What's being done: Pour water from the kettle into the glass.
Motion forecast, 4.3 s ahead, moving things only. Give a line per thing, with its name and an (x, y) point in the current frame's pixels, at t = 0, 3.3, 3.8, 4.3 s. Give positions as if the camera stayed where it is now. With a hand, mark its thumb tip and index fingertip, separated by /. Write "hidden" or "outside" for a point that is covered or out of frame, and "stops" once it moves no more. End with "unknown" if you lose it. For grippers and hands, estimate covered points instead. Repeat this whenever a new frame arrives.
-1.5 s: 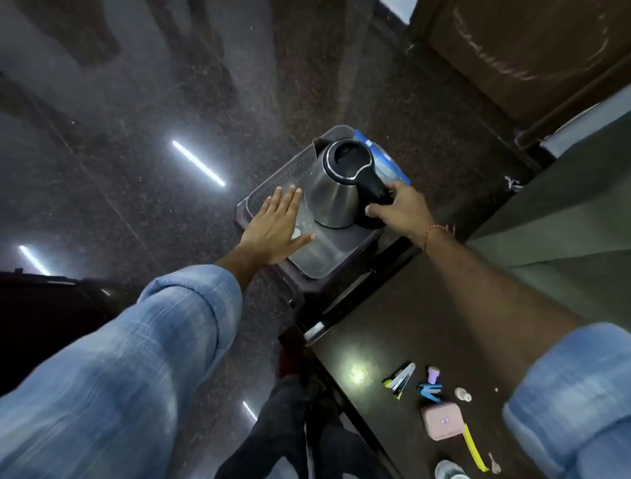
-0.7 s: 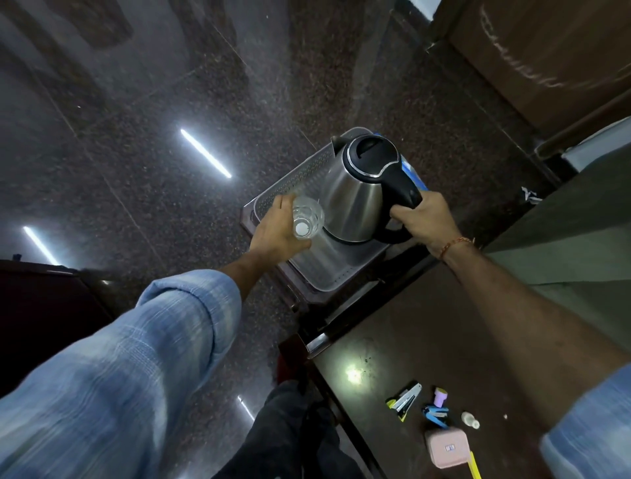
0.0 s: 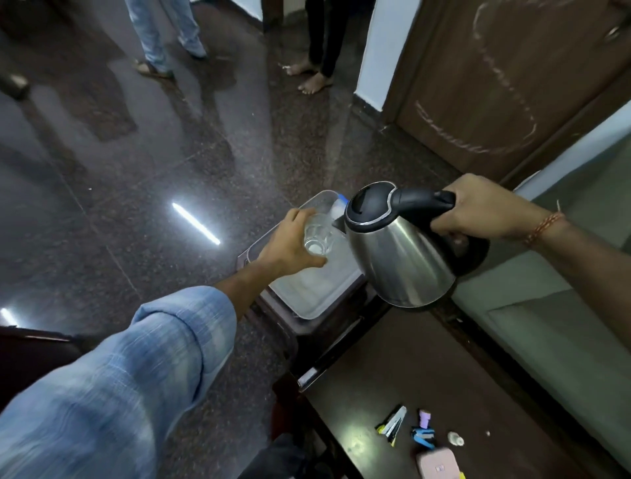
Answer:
steel electric kettle: (398, 247) hidden hidden (583, 349)
clear drinking glass: (317, 235) (439, 291) (434, 293) (427, 291)
left hand: (326, 263)/(315, 213) (437, 319)/(435, 254) (431, 323)/(430, 256) (427, 320)/(425, 260)

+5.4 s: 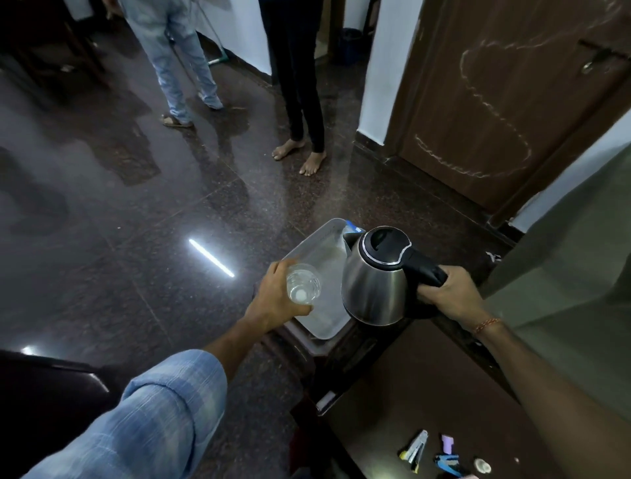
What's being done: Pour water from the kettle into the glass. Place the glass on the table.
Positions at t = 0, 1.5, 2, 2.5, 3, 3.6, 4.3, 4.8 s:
steel electric kettle: (381, 278) (328, 267) stops
clear drinking glass: (303, 284) (314, 273) (441, 300) (600, 425) outside outside outside outside
left hand: (314, 311)/(298, 265) (322, 298)/(314, 253) (445, 334)/(444, 277) (604, 466)/(602, 400) outside outside/(589, 475) outside/(573, 478) outside/(588, 465)
right hand: (418, 293)/(427, 293) (357, 258)/(375, 248) (494, 296)/(515, 287) outside outside outside outside outside

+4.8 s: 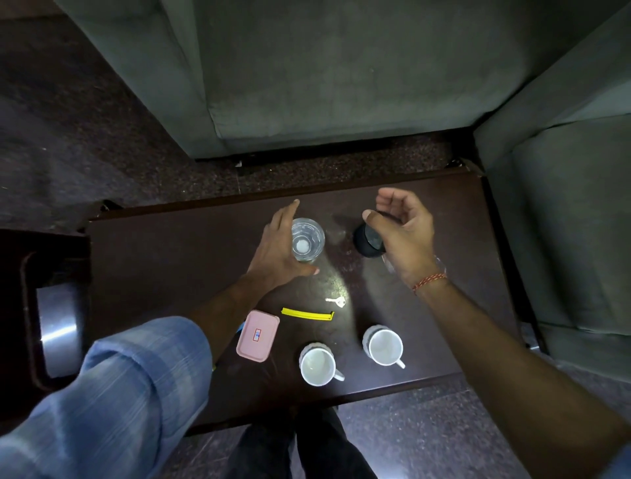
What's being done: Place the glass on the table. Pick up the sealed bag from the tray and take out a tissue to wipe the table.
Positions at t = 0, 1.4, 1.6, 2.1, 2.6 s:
left hand: (319, 274)/(295, 202) outside outside outside outside
right hand: (364, 209)/(378, 191) outside outside outside outside

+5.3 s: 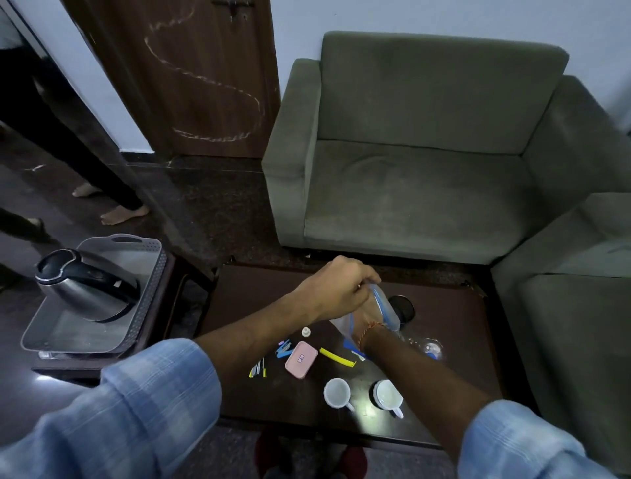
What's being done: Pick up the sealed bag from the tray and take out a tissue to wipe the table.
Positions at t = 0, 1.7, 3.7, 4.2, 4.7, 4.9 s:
clear zip bag with blue seal: (367, 318) (406, 343) (395, 355) stops
white tissue: hidden (405, 333) hidden hidden (405, 309) (405, 309)
left hand: (365, 283)/(380, 276) (361, 300)/(361, 306) (358, 332)/(358, 339) (354, 332)/(356, 337) stops
right hand: (356, 335)/(358, 327) (422, 348)/(408, 347) unknown

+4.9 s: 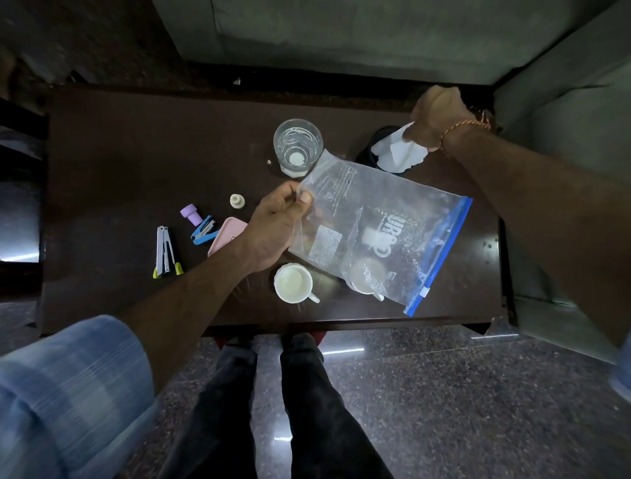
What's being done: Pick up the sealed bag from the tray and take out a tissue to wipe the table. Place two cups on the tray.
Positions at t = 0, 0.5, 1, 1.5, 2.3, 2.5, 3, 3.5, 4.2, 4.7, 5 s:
clear zip bag with blue seal: (381, 229) (377, 223) (367, 174) (385, 228) (464, 212) (460, 216) (426, 210) (424, 213) (451, 212) stops
left hand: (311, 195)/(316, 203) (312, 177)/(318, 182) (318, 207)/(324, 203) (331, 191)/(348, 185) (479, 181)/(499, 181) (479, 176)/(506, 175) (439, 174)/(458, 169) (432, 178)/(460, 174) (458, 182)/(488, 169) (325, 264)/(347, 221) (291, 316)/(311, 264)
right hand: (410, 134)/(418, 123) (373, 193)/(374, 187) (393, 167)/(396, 151) (448, 219)/(436, 200) (495, 252)/(515, 247) (478, 252)/(503, 249) (455, 240)/(470, 229) (447, 242)/(463, 231) (481, 241)/(500, 223) (387, 266)/(421, 232) (338, 299)/(367, 254)

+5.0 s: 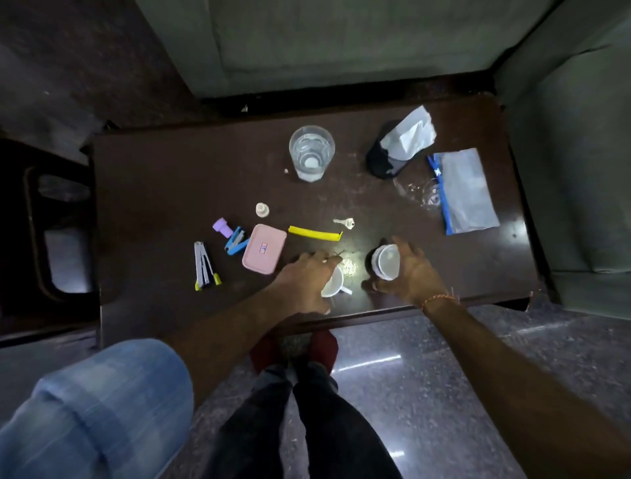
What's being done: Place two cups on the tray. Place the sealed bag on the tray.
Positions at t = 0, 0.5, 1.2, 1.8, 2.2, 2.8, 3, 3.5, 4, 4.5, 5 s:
white cup: (331, 281) (315, 276) outside outside outside outside outside outside outside outside hidden
white cup: (386, 262) (386, 267) (11, 259) outside outside outside outside outside outside outside hidden
left hand: (327, 309)/(339, 258) (310, 296)/(319, 264) outside outside outside outside outside outside outside (117, 303)/(142, 220) (424, 218)/(475, 112)
right hand: (370, 288)/(392, 242) (374, 289)/(388, 252) outside outside outside outside outside outside outside (196, 315)/(231, 226) (497, 306)/(602, 237)

